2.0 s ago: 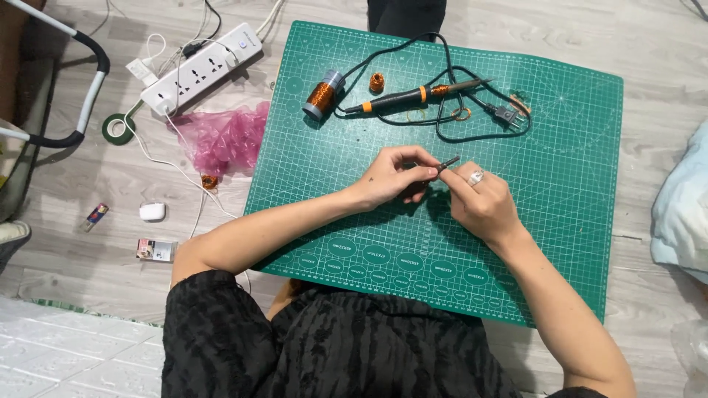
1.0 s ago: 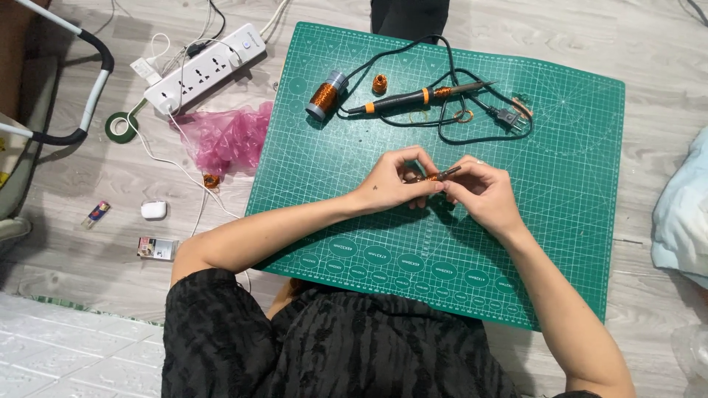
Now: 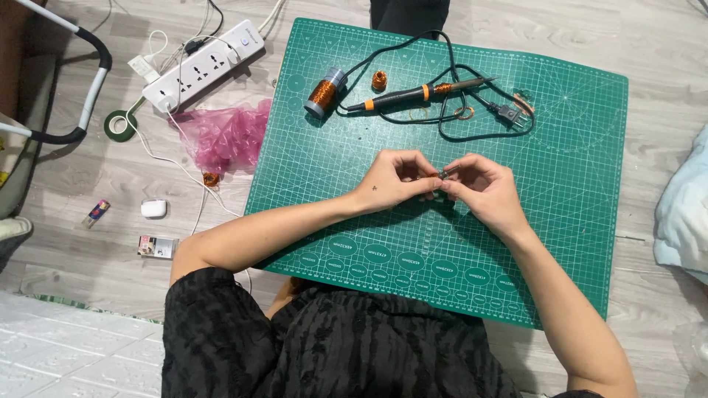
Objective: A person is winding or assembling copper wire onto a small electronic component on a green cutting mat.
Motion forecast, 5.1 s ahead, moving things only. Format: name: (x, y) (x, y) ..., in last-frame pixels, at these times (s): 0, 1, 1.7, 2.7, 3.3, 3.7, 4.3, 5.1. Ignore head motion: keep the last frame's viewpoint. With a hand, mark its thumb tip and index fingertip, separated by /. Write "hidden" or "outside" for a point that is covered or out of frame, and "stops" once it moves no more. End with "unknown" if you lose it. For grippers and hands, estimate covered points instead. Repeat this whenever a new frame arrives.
left hand: (436, 183)/(437, 175) (440, 191)/(444, 168) (438, 186)/(444, 164) (437, 185)/(443, 165) (437, 186)/(445, 165) (438, 185)/(447, 164) stops
right hand: (442, 187)/(446, 170) (448, 173)/(450, 160) (454, 170)/(454, 156) (451, 171)/(452, 158) (453, 171)/(454, 156) (453, 171)/(456, 156) (454, 175)/(454, 172) (454, 169)/(456, 173)

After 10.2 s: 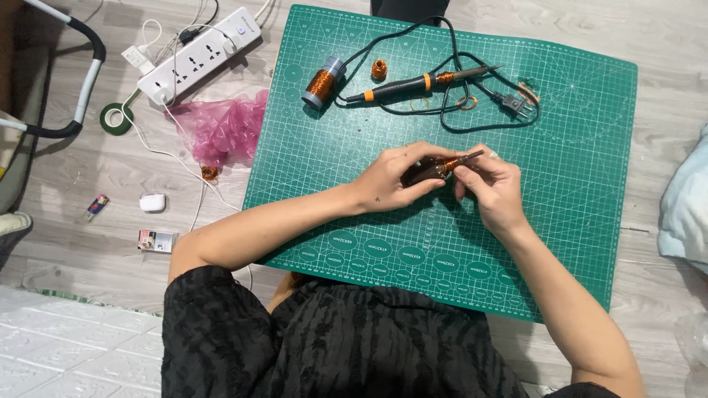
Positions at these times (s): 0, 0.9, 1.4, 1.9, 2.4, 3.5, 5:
left hand: (442, 182)/(454, 153) (441, 186)/(459, 174) (443, 186)/(460, 177) (441, 184)/(459, 174) stops
right hand: (459, 167)/(452, 153) (464, 188)/(454, 170) (465, 188)/(455, 172) (464, 185)/(454, 170) (463, 183)/(453, 168) (462, 178)/(450, 163) (458, 175)/(453, 163)

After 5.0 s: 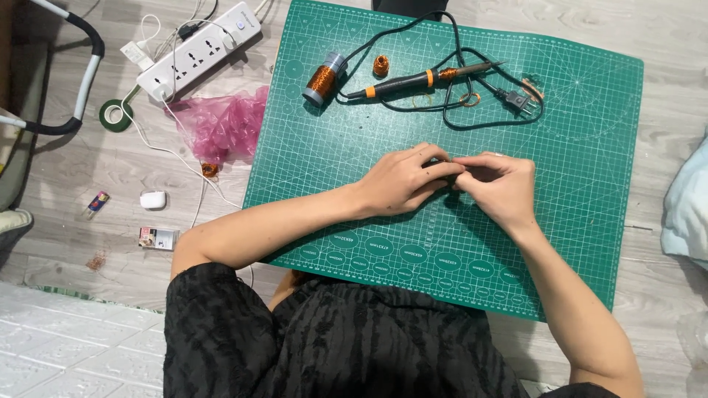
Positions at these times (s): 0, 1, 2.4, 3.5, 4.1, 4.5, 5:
left hand: (442, 180)/(459, 167) (442, 177)/(460, 163) (442, 176)/(456, 160) (443, 176)/(453, 157) (444, 175)/(458, 155) (440, 166)/(455, 149) (432, 157)/(456, 155)
right hand: (460, 173)/(454, 161) (463, 171)/(453, 160) (456, 174)/(456, 156) (462, 160)/(461, 160) (462, 156)/(464, 162) (458, 151)/(459, 154) (461, 158)/(456, 163)

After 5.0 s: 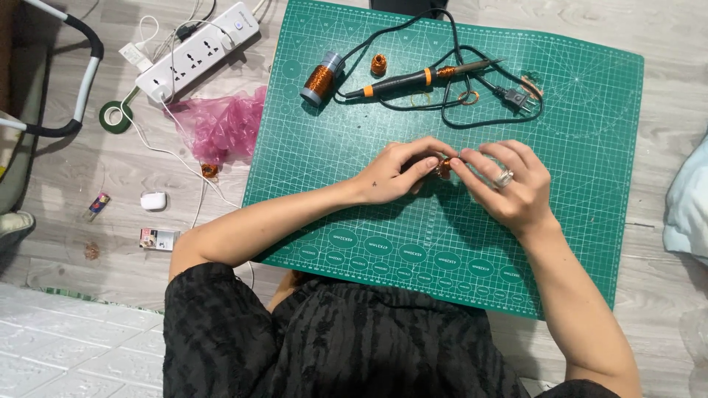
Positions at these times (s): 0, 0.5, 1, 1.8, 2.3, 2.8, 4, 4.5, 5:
left hand: (433, 156)/(456, 154) (434, 158)/(456, 157) (436, 157)/(457, 157) (439, 164)/(457, 161) stops
right hand: (461, 157)/(456, 162) (464, 157)/(461, 162) (463, 155)/(459, 160) (462, 160)/(457, 160) (458, 159)/(458, 162) (458, 160)/(461, 164) (453, 181)/(454, 175) (445, 177)/(447, 177) (450, 174)/(448, 180)

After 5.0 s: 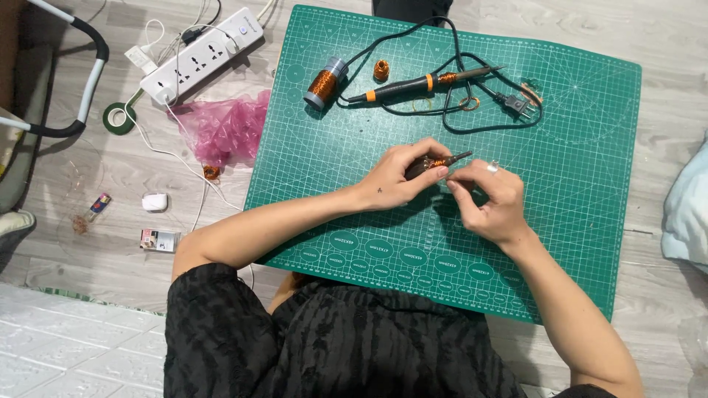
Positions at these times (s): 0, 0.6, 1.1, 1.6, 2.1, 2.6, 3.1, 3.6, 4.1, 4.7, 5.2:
right hand: (450, 178)/(448, 183) (450, 177)/(447, 179) (447, 172)/(443, 172) (450, 177)/(442, 175) (447, 178)/(445, 170) (454, 175)/(451, 171) (451, 179)/(446, 171) (447, 177)/(447, 172) (449, 182)/(448, 175) (454, 178)/(453, 174) (456, 171)/(453, 169)

